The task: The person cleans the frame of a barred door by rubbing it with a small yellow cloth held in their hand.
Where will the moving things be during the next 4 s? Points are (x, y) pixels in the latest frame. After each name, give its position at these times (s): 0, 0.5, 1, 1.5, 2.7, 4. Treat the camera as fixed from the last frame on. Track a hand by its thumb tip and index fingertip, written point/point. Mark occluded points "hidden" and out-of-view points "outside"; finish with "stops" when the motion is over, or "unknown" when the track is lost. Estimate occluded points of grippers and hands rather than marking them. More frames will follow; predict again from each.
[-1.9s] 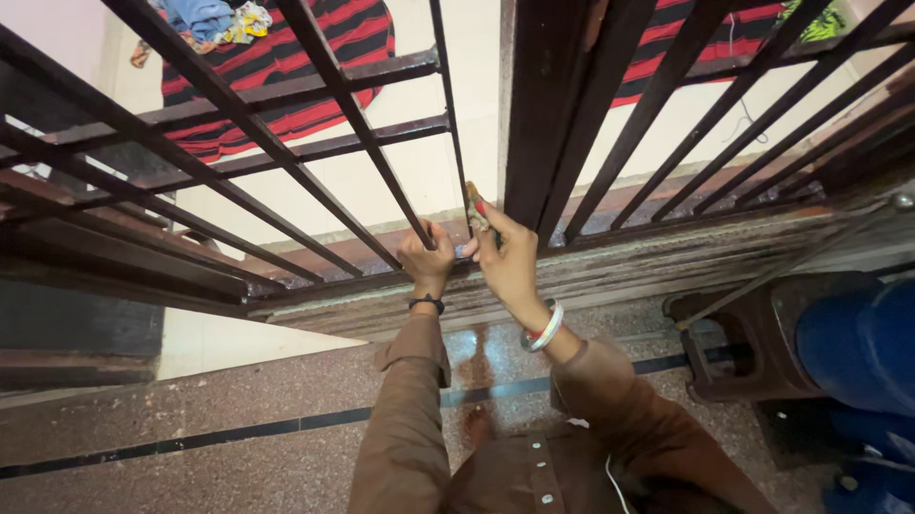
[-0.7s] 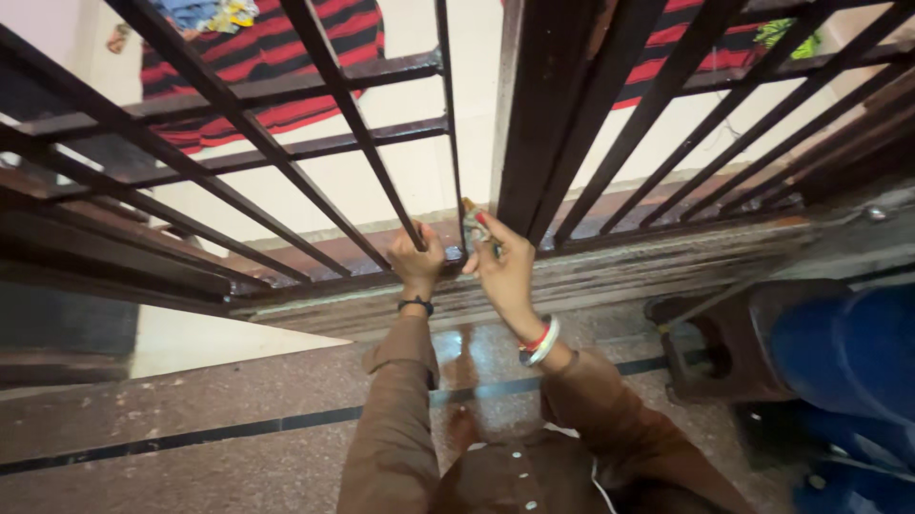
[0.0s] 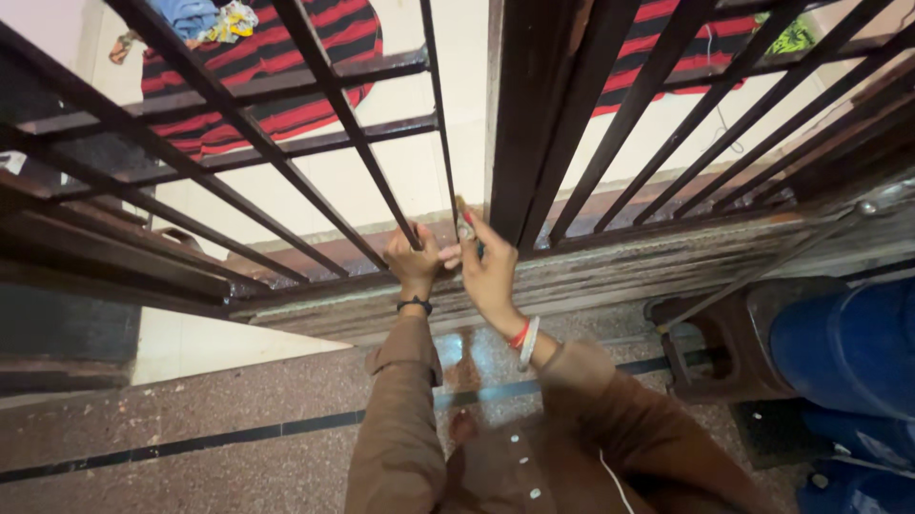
small yellow cloth: (465, 223) (469, 251) (450, 171) (453, 220) (450, 198) (446, 192)
right hand: (461, 234)/(462, 210) (467, 260)/(465, 240) (462, 196)/(455, 161) (461, 232)/(455, 211) (460, 211)/(454, 190) (467, 215)/(450, 185)

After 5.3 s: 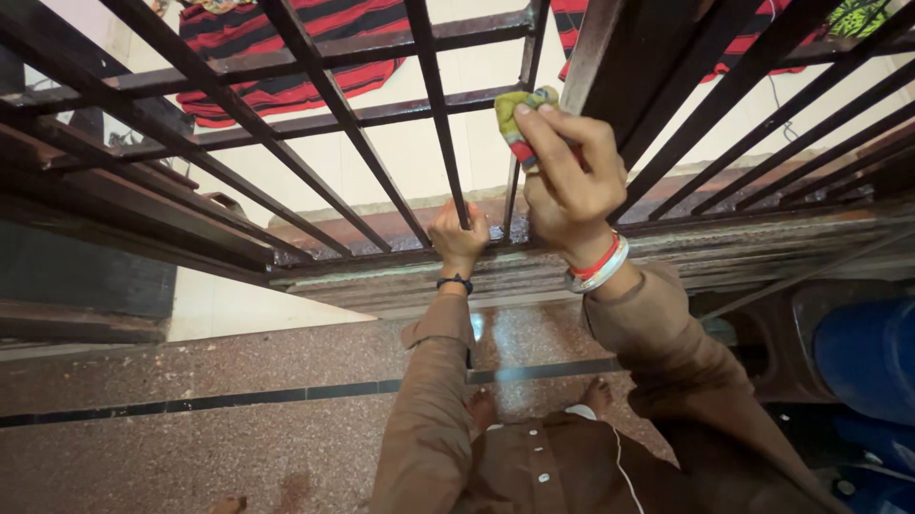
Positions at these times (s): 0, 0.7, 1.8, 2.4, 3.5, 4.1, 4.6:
small yellow cloth: (518, 121) (509, 184) (503, 213) (513, 123) (511, 176) (511, 200) (509, 179)
right hand: (547, 164)/(529, 113) (533, 211)/(514, 178) (521, 232)/(509, 207) (528, 154)/(523, 115) (538, 200)/(520, 168) (527, 223)/(521, 193) (530, 207)/(517, 175)

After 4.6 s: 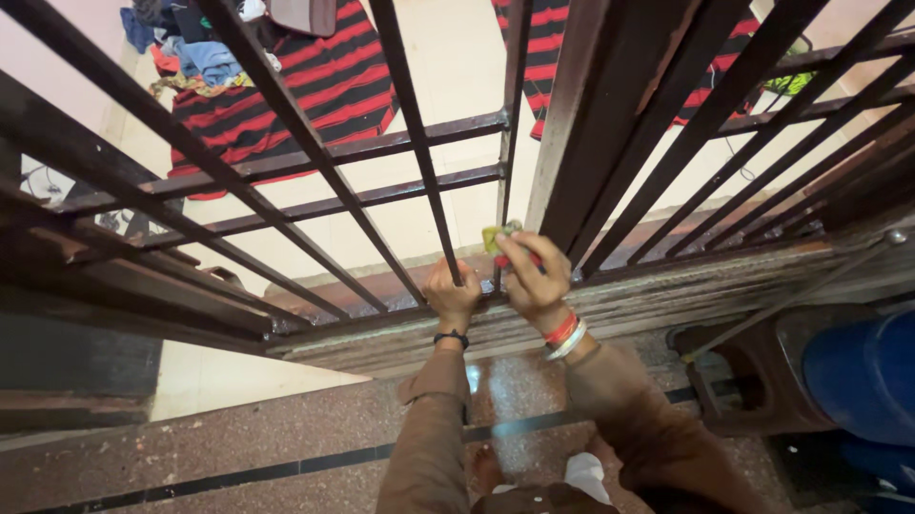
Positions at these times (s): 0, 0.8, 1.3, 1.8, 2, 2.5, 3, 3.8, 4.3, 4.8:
small yellow cloth: (496, 240) (492, 273) (495, 223) (493, 240) (493, 269) (498, 231) (494, 264) (502, 209) (498, 256) (498, 264)
right hand: (517, 263)/(504, 237) (512, 289)/(496, 269) (509, 250)/(503, 216) (507, 257)/(500, 232) (503, 282)/(498, 264) (507, 247)/(505, 225) (507, 280)/(501, 259) (512, 235)/(510, 204) (512, 271)/(506, 250) (512, 278)/(504, 256)

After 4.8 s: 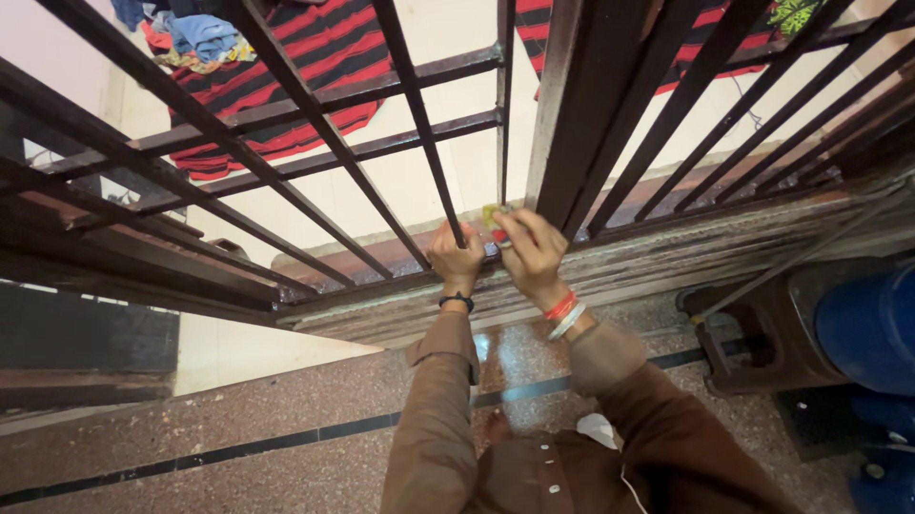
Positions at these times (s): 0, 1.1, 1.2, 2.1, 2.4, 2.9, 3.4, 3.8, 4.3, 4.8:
small yellow cloth: (495, 221) (493, 226) (495, 214) (495, 226) (496, 185) (493, 228) (497, 258) (514, 261) (515, 229) (514, 244)
right hand: (510, 236)/(500, 213) (504, 241)/(499, 222) (506, 225)/(499, 205) (511, 237)/(500, 220) (508, 194)/(500, 175) (505, 237)/(498, 222) (506, 265)/(498, 251) (511, 262)/(516, 250) (509, 235)/(513, 213) (506, 242)/(508, 226)

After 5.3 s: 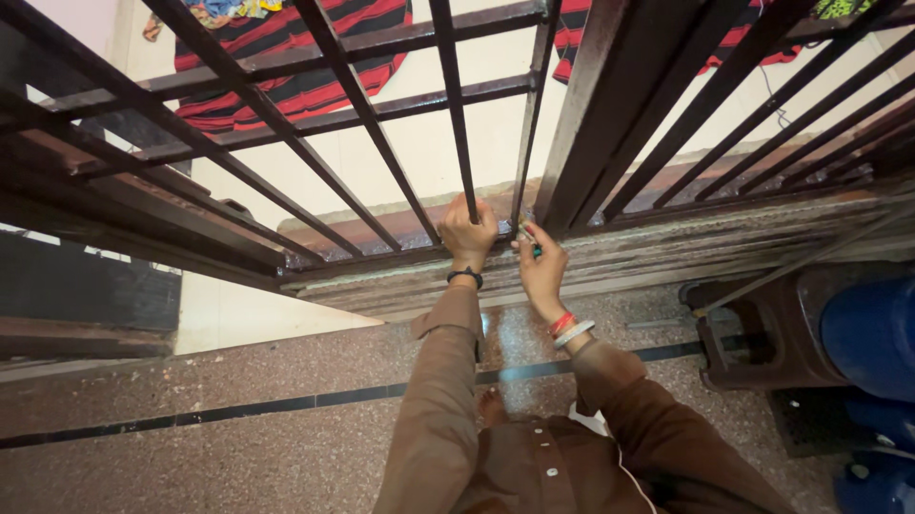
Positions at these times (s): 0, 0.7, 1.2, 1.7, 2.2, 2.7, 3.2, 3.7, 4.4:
small yellow cloth: (528, 238) (525, 240) (530, 196) (524, 234) (521, 235) (528, 195) (520, 239) (528, 184) (526, 217)
right hand: (521, 236)/(524, 221) (523, 242)/(525, 224) (528, 204)/(533, 178) (520, 229)/(521, 212) (518, 233)/(518, 216) (528, 204)/(531, 178) (517, 238)/(519, 224) (526, 200)/(531, 169) (520, 212)/(522, 194)

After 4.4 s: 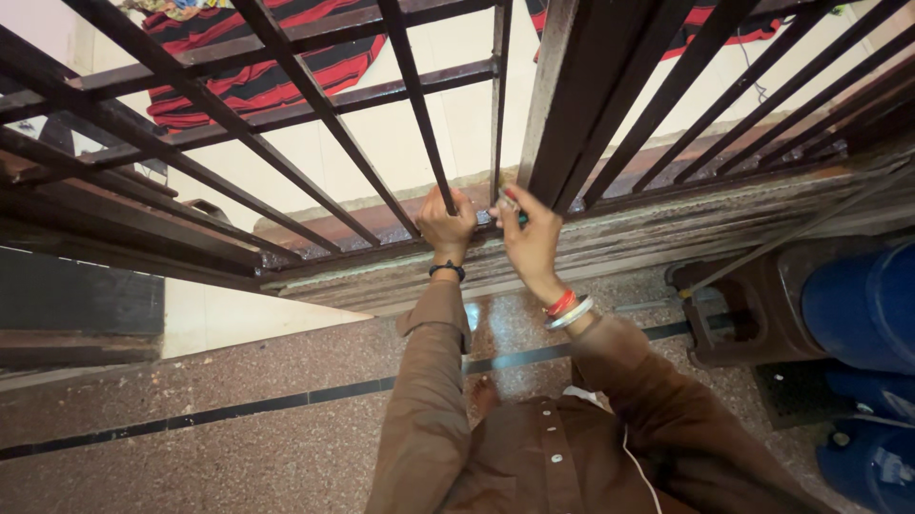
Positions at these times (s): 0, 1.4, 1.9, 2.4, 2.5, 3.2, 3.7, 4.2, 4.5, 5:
small yellow cloth: (509, 204) (506, 186) (510, 146) (518, 102) (520, 108) (517, 128) (513, 134) (510, 188) (514, 148) (507, 200)
right hand: (502, 199)/(504, 181) (498, 192)/(503, 169) (504, 160)/(510, 125) (514, 130)/(517, 87) (514, 133)/(519, 91) (512, 147)/(517, 110) (508, 150)/(513, 110) (505, 196)/(508, 171) (508, 166)/(516, 126) (504, 213)/(506, 189)

